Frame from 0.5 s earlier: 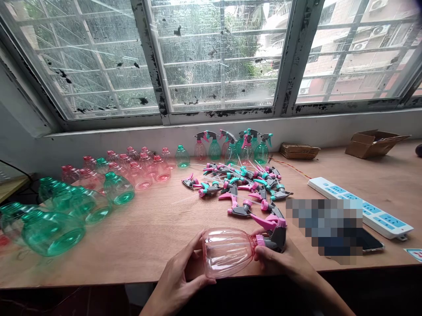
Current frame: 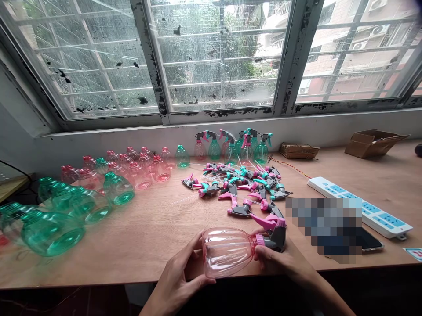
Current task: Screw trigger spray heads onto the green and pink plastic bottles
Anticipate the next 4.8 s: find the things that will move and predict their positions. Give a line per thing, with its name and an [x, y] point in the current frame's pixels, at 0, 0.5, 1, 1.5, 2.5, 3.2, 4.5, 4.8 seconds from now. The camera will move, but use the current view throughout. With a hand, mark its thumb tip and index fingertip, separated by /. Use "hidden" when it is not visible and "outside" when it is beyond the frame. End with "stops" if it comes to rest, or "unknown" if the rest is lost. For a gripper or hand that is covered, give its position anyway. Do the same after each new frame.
right hand: [255, 245]/[252, 237] [254, 244]/[252, 237] [254, 244]/[252, 237] [255, 245]/[252, 237] [254, 245]/[250, 243] [254, 244]/[251, 239] [254, 245]/[252, 247] [254, 245]/[253, 250]

